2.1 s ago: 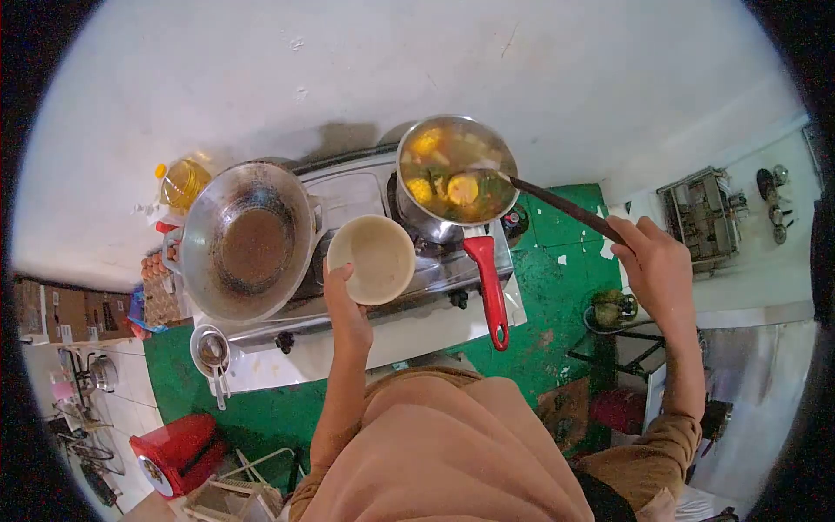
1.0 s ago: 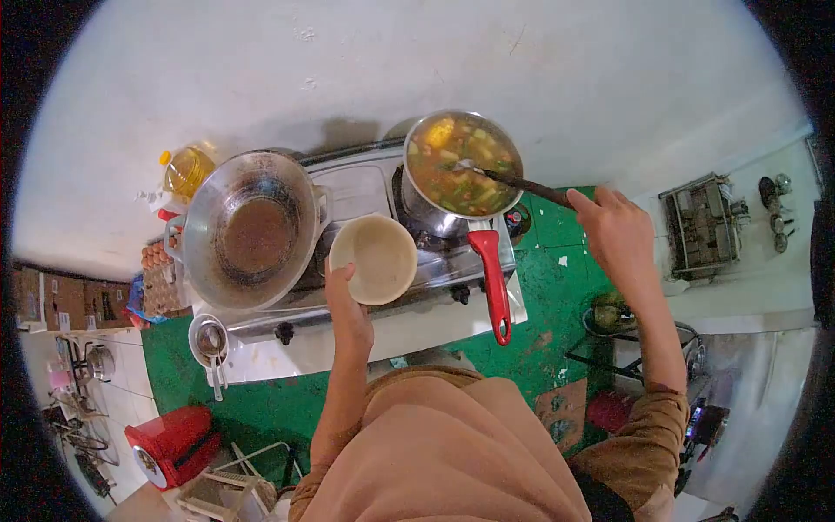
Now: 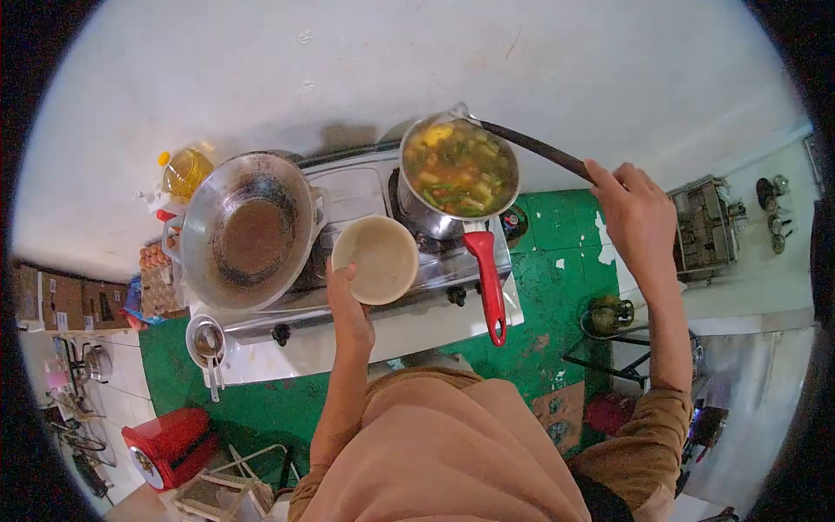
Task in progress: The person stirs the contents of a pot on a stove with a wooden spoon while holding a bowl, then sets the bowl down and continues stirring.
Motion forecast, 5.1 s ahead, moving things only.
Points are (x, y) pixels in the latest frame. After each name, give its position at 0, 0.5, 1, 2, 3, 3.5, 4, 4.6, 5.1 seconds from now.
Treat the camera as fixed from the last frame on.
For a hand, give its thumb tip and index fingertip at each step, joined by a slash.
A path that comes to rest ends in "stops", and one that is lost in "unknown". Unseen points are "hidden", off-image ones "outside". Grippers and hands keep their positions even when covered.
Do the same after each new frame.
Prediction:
long spoon with dark wooden handle: (528, 144) (505, 146) (506, 143) (531, 161) (585, 215) (539, 213) (520, 187) (551, 158) (519, 137)
left hand: (349, 268)/(344, 251) (347, 269)/(341, 251) (340, 267)/(338, 254) (337, 264)/(335, 246) (335, 252)/(338, 240) (341, 256)/(342, 240) (348, 257)/(346, 239) (345, 265)/(342, 247) (343, 268)/(341, 251)
right hand: (603, 189)/(594, 165) (565, 163)/(551, 147) (536, 137)/(540, 134) (584, 177)/(583, 170) (659, 282)/(659, 251) (604, 233)/(590, 216) (571, 200)/(563, 189) (623, 191)/(618, 168) (579, 159)/(564, 139)

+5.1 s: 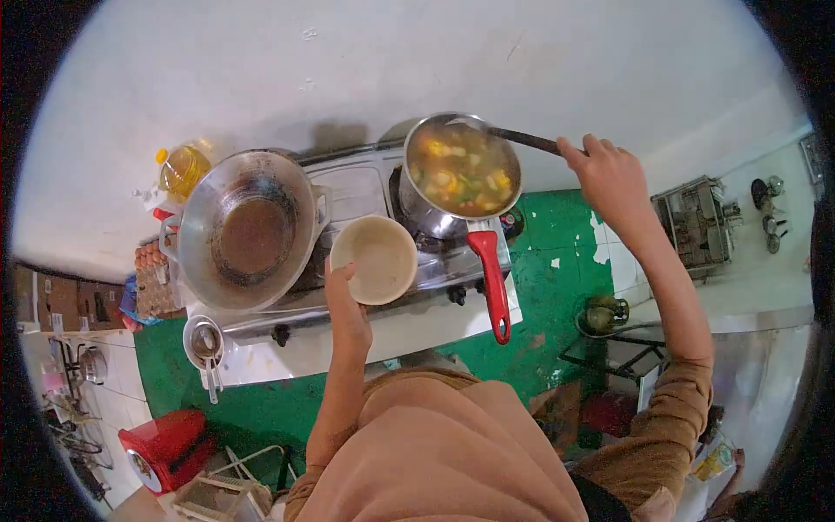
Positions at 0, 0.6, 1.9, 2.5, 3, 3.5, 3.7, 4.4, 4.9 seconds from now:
cream bowl: (373, 260) (375, 262) (375, 245) (358, 256) (329, 344) (280, 391) (259, 385) (240, 366) (241, 367)
long spoon with dark wooden handle: (524, 138) (521, 147) (533, 175) (554, 216) (530, 202) (555, 182) (551, 194) (546, 192) (524, 160)
left hand: (348, 268)/(344, 250) (350, 270)/(342, 254) (347, 255)/(345, 238) (330, 262)/(328, 249) (317, 357)/(308, 325) (283, 403)/(276, 387) (263, 397)/(253, 386) (243, 377)/(243, 376) (240, 395)/(243, 392)
right hand: (583, 161)/(568, 141) (545, 139)/(553, 140) (591, 204)/(589, 182) (617, 272)/(612, 247) (592, 247)/(583, 219) (616, 226)/(611, 203) (606, 238)/(603, 213) (607, 260)/(610, 229) (575, 196)/(571, 178)

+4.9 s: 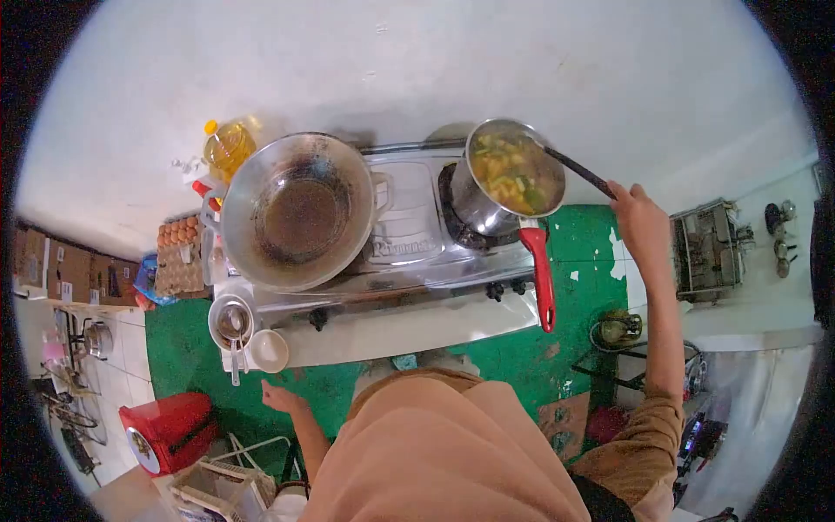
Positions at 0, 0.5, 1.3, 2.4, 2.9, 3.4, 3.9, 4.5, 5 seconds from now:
long spoon with dark wooden handle: (575, 167) (572, 170) (599, 167) (580, 167) (601, 148) (575, 154) (601, 170) (619, 208) (625, 246)
left hand: (264, 380)/(266, 377) (309, 399)/(315, 399) (386, 395)/(381, 388) (498, 278)/(496, 276) (542, 277)/(552, 282) (546, 274)/(556, 290) stops
right hand: (617, 202)/(614, 186) (597, 163)/(601, 169) (638, 172)/(636, 169) (592, 162)/(595, 162) (614, 164)/(618, 159) (566, 151)/(567, 149) (616, 142)/(609, 161) (614, 241)/(625, 234) (626, 286)/(636, 273)

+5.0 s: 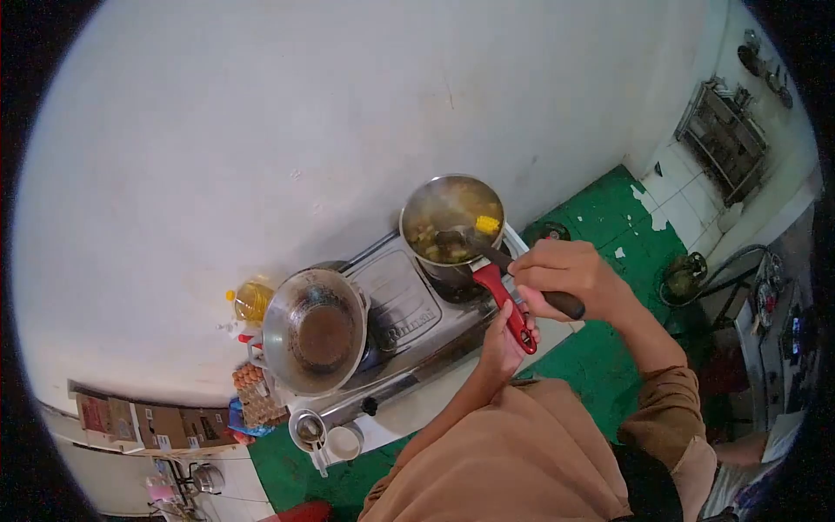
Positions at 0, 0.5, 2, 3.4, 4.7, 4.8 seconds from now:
long spoon with dark wooden handle: (502, 261) (480, 242) (462, 246) (464, 186) (480, 184) (478, 185)
right hand: (531, 294)/(526, 280) (490, 255)/(488, 248) (480, 266)/(473, 258) (475, 191)/(473, 184) (467, 148)/(487, 168) (465, 150)/(485, 165)

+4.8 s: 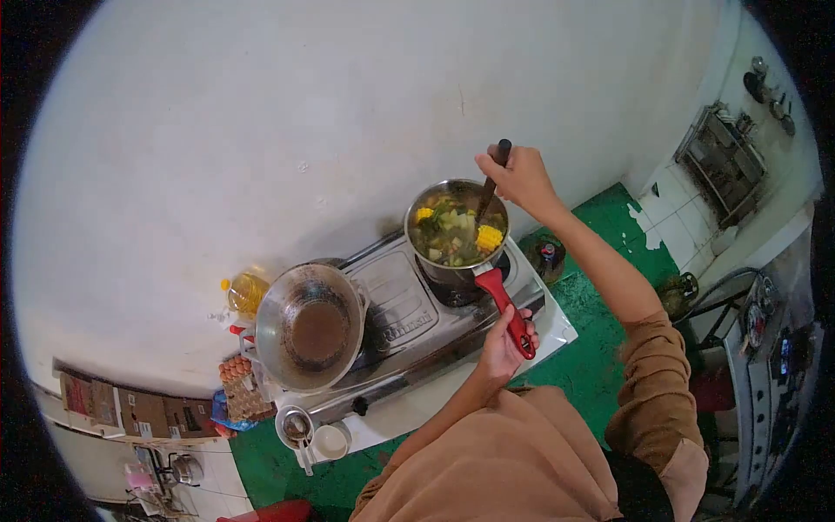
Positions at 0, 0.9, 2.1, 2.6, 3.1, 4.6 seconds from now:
long spoon with dark wooden handle: (489, 191) (513, 232) (494, 221) (498, 202) (508, 185) (484, 182)
right hand: (480, 155)/(497, 172) (549, 266)/(542, 256) (490, 222)/(491, 222) (493, 168)/(500, 186) (518, 147)/(521, 167) (480, 155)/(484, 166)

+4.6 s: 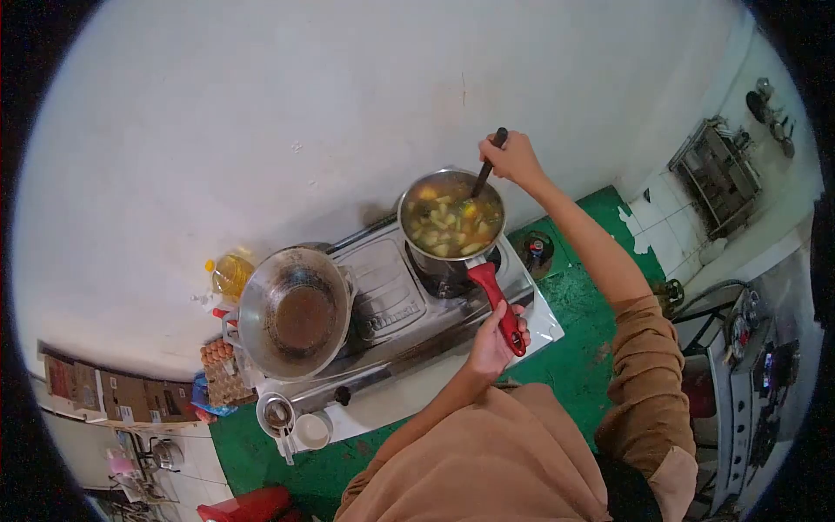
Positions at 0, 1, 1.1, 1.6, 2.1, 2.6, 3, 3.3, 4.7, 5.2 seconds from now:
long spoon with dark wooden handle: (484, 174) (491, 219) (490, 236) (499, 227) (469, 223) (455, 212) (468, 206) (474, 204) (538, 249) (502, 245)
right hand: (481, 146)/(485, 158) (503, 233)/(500, 228) (509, 260)/(502, 251) (528, 261)/(526, 250) (507, 230)/(496, 227) (464, 222)/(458, 225) (477, 216)/(469, 216) (501, 211)/(492, 210) (590, 281)/(585, 276) (536, 277)/(531, 275)

